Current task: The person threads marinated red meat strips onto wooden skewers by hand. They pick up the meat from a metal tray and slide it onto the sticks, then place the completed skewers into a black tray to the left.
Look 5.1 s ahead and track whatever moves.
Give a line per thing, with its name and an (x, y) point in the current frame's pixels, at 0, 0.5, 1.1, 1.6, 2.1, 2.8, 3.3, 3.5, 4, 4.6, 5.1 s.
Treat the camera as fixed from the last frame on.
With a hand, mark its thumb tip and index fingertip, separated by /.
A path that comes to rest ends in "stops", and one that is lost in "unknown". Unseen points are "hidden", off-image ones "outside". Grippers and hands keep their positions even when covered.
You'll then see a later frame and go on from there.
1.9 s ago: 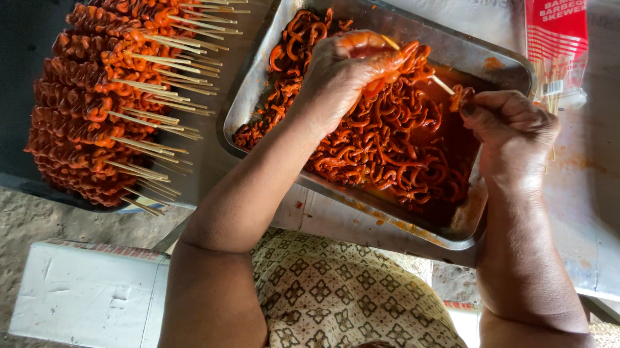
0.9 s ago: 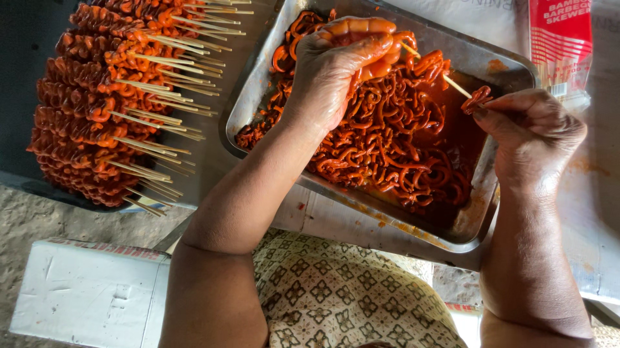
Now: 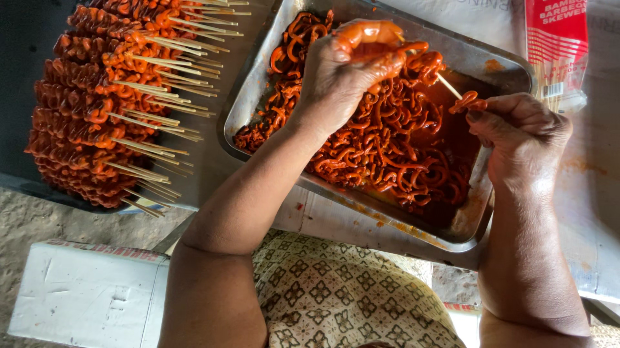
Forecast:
bamboo skewer with red meat: (446, 83) (448, 85) (450, 88) (439, 88) (460, 73) (449, 83) (440, 83) (437, 83) (448, 74) (458, 78) (455, 89)
red marinated meat strip: (422, 64) (423, 65) (427, 73) (420, 65) (443, 46) (422, 66) (420, 60) (419, 59) (427, 53) (430, 63) (423, 80)
left hand: (395, 58)/(396, 37) (386, 43)/(389, 32) (382, 40)/(390, 38) (392, 50)/(397, 40) (393, 57)/(402, 49) (382, 40)/(386, 30) (392, 49)/(398, 39) (399, 54)/(402, 43) (391, 56)/(397, 44) (387, 43)/(393, 39) (384, 56)/(389, 56)
right hand: (478, 117)/(485, 111) (483, 116)/(486, 112) (491, 114)/(495, 114) (469, 116)/(472, 114) (485, 108)/(492, 108) (480, 107)/(494, 105) (465, 118)/(479, 117) (460, 116)/(471, 114) (483, 111)/(481, 109) (497, 107)/(503, 106) (504, 121)/(512, 119)

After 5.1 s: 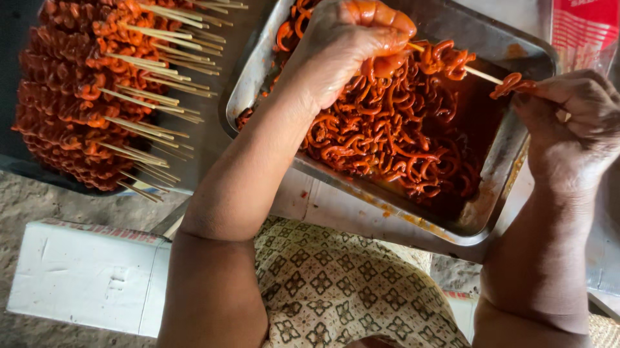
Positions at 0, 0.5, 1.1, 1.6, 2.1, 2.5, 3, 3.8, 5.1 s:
bamboo skewer with red meat: (473, 72) (472, 71) (463, 57) (455, 55) (477, 43) (472, 45) (473, 56) (459, 54) (471, 65)
red marinated meat strip: (442, 60) (441, 61) (441, 33) (439, 30) (458, 14) (453, 18) (446, 31) (437, 24) (441, 42)
left hand: (401, 32)/(406, 32) (399, 34)/(406, 22) (404, 9)/outside (421, 9)/outside (408, 24)/(416, 11) (408, 22)/(417, 10) (399, 8)/outside (406, 15)/(411, 4) (392, 24)/outside
right hand: (523, 108)/(532, 106) (530, 106)/(533, 108) (497, 92)/(505, 94) (479, 99)/(491, 98) (500, 89)/(507, 88) (504, 91)/(510, 86) (510, 89)/(523, 82) (491, 94)/(500, 95) (510, 94)/(520, 93)

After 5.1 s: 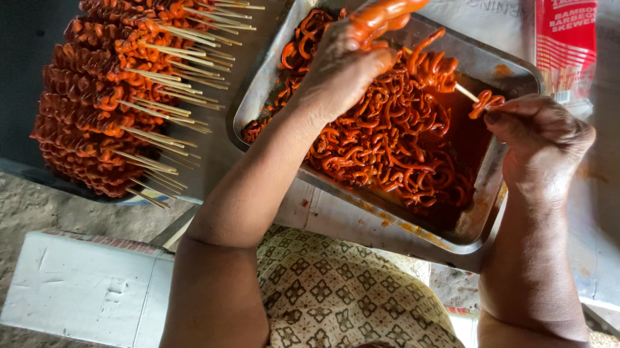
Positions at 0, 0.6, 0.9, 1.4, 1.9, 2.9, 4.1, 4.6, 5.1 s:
bamboo skewer with red meat: (459, 88) (469, 81) (469, 81) (456, 82) (456, 82) (446, 89) (437, 97) (436, 97) (443, 90)
red marinated meat strip: (431, 68) (451, 59) (445, 59) (432, 67) (430, 66) (433, 68) (440, 103) (437, 100) (452, 98)
left hand: (387, 51)/(413, 6) (405, 50)/(415, 45) (394, 43)/(401, 36) (392, 36)/(398, 25) (394, 41)/(400, 31) (412, 47)/(422, 35) (444, 115)/(450, 95) (443, 116)/(449, 103) (432, 96)/(437, 83)
right hand: (495, 114)/(504, 114) (498, 116)/(501, 117) (497, 114)/(506, 111) (494, 110)/(505, 107) (493, 110)/(501, 109) (469, 119)/(472, 118) (465, 120)/(470, 128) (461, 122)/(469, 130) (468, 120)/(471, 122)

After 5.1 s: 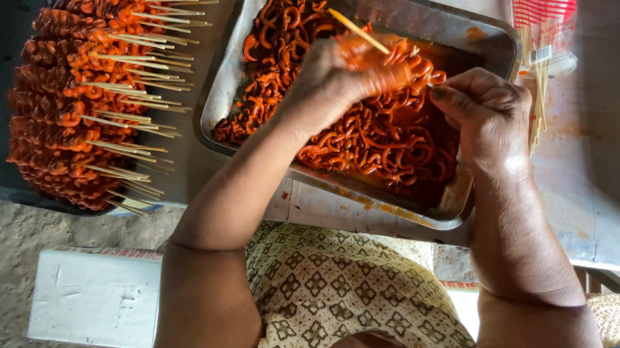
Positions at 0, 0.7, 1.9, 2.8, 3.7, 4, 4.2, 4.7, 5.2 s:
bamboo skewer with red meat: (407, 66) (403, 66) (459, 31) (407, 49) (415, 46) (415, 47) (412, 46) (421, 39) (421, 45)
red marinated meat strip: (417, 73) (412, 74) (461, 32) (413, 56) (424, 51) (424, 52) (422, 51) (429, 46) (432, 52)
red marinated meat strip: hidden hidden (334, 20) (335, 15) (347, 27) (348, 25) (348, 23) (368, 10) (358, 24)
left hand: (392, 74)/(396, 60) (395, 65)/(395, 56) outside (333, 3)/outside (331, 4)/outside (332, 8)/outside (332, 7)/outside (350, 25)/(359, 8) (337, 14)/(340, 2)
right hand: (436, 94)/(440, 95) (440, 90)/(442, 96) (482, 63)/(479, 74) (439, 77)/(440, 79) (457, 74)/(462, 73) (454, 68)/(460, 69) (453, 72)/(458, 72) (456, 70)/(461, 74) (464, 78)/(470, 78)

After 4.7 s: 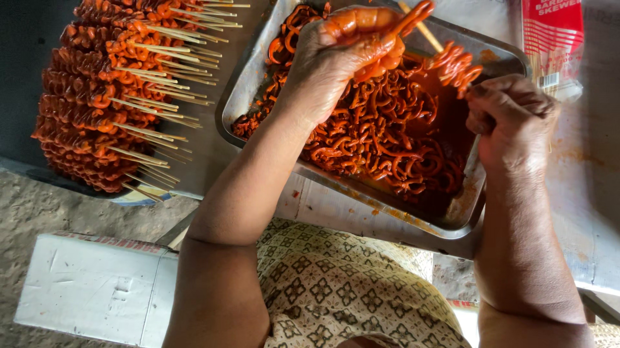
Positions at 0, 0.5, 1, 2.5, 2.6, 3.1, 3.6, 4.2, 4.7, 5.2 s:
bamboo skewer with red meat: (449, 58) (446, 64) (461, 61) (448, 62) (451, 61) (445, 65) (445, 66) (438, 62) (451, 67) (449, 67)
red marinated meat strip: (455, 66) (457, 72) (472, 69) (456, 70) (460, 69) (455, 71) (455, 71) (446, 68) (460, 72) (458, 73)
red marinated meat strip: (404, 25) (392, 38) (411, 30) (405, 33) (408, 33) (399, 44) (400, 44) (396, 32) (399, 44) (400, 45)
left hand: (384, 37)/(395, 22) (372, 26)/(376, 15) (380, 46)/(388, 36) (384, 45)/(390, 31) (383, 49)/(390, 42) (364, 23)/(373, 16) (372, 32)/(376, 18) (376, 39)/(378, 15) (367, 24)/(376, 15) (374, 36)/(378, 25)
right hand: (481, 91)/(486, 96) (487, 100)/(494, 100) (494, 92)/(504, 94) (481, 93)/(491, 97) (481, 93)/(493, 96) (490, 97)/(503, 93) (486, 95)/(501, 98) (474, 96)/(476, 93) (496, 97)/(500, 92) (490, 93)/(501, 95)

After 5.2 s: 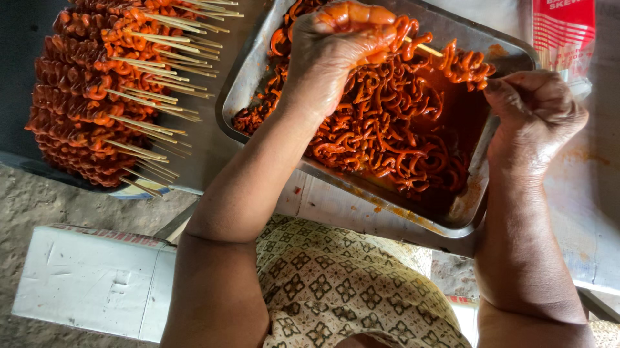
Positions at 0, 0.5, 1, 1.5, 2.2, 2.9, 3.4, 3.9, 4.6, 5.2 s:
bamboo skewer with red meat: (455, 61) (444, 61) (442, 63) (436, 64) (435, 64) (461, 53) (558, 55) (546, 41) (496, 32) (488, 34)
red marinated meat strip: (465, 67) (455, 67) (457, 73) (451, 75) (448, 75) (473, 66) (507, 57) (545, 48) (502, 44) (494, 49)
red marinated meat strip: (407, 37) (401, 36) (426, 51) (422, 50) (422, 48) (453, 40) hidden hidden (488, 17) (480, 17)
tangle of red meat strips: hidden hidden hidden hidden hidden hidden hidden (406, 32) (322, 24) hidden
left hand: (380, 28)/(384, 16) (385, 26)/(398, 13) (402, 40)/(414, 35) (423, 58)/(428, 44) (423, 63)/(429, 48) (435, 79)/(441, 51) (438, 97)/(436, 99) (425, 0)/(426, 1) (302, 39)/(313, 39) (308, 62)/(308, 66)
right hand: (497, 88)/(508, 90) (483, 88)/(500, 94) (481, 90)/(495, 98) (474, 92)/(487, 104) (470, 93)/(475, 100) (489, 87)/(490, 90) (558, 68)/(555, 83) (549, 81)/(545, 89) (515, 70)/(518, 76) (508, 77)/(508, 86)

